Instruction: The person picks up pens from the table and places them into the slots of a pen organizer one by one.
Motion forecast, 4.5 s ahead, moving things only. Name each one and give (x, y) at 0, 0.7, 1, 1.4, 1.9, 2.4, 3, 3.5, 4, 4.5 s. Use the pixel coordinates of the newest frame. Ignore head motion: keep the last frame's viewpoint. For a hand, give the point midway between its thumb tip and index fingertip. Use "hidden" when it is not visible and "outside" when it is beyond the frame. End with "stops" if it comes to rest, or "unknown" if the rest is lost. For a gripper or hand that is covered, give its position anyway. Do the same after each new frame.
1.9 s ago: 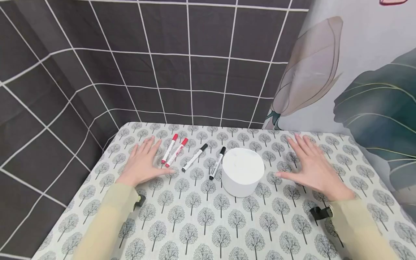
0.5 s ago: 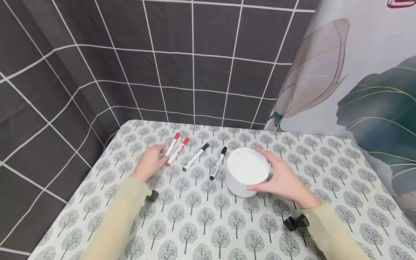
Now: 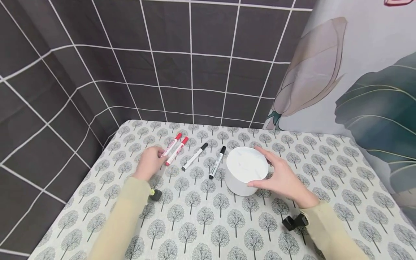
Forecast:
red-capped white marker: (172, 146) (169, 127) (178, 123) (191, 130) (204, 135) (228, 141) (234, 152) (233, 154) stops
left hand: (168, 154) (163, 134) (167, 127) (178, 123) (196, 121) (225, 125) (239, 138) (240, 141) (224, 128) (186, 124)

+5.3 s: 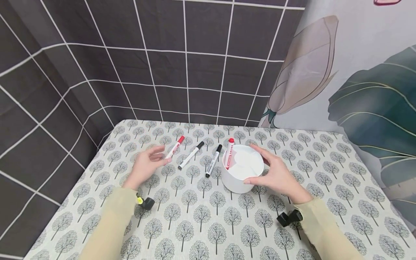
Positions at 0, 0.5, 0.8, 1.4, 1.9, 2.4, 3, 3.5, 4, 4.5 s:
red-capped white marker: (174, 150) (174, 150) (173, 150) (172, 145) (167, 135) (172, 132) (192, 134) (210, 140) (217, 147) (222, 153)
left hand: (169, 153) (169, 158) (169, 160) (166, 153) (157, 135) (161, 125) (182, 125) (202, 129) (211, 134) (221, 142)

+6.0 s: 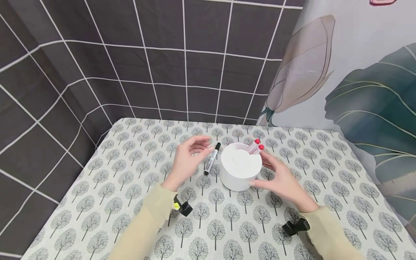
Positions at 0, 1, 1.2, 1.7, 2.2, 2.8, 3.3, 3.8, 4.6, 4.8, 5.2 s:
black-capped white marker: (192, 152) (192, 152) (192, 152) (192, 152) (192, 152) (194, 152) (192, 145) (195, 128) (231, 131) (236, 136) (237, 142)
left hand: (214, 143) (192, 143) (190, 144) (187, 153) (186, 159) (188, 161) (185, 142) (185, 120) (230, 117) (237, 124) (242, 135)

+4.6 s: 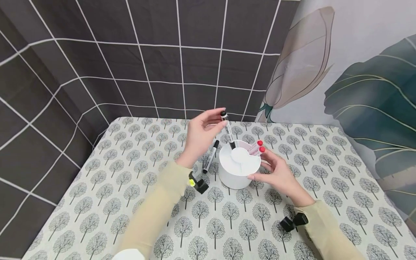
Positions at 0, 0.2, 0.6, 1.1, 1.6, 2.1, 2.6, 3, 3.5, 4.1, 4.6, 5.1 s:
black-capped white marker: (228, 130) (233, 134) (235, 140) stops
black-capped white marker: (211, 157) (211, 157) (211, 157) (211, 157) (211, 157) (211, 157) (211, 159) (213, 158) (209, 150) (200, 131) (206, 133) (217, 133)
left hand: (228, 115) (235, 122) (240, 133) (237, 130) (217, 138) (215, 164) (212, 167) (209, 165) (200, 152) (189, 130) (196, 124) (208, 120)

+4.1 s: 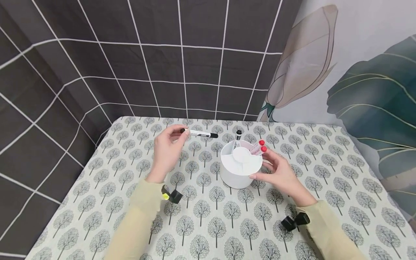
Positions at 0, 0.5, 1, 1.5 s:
black-capped white marker: (200, 133) (205, 135) (215, 136) (221, 145)
left hand: (190, 130) (197, 124) (209, 120) (222, 131)

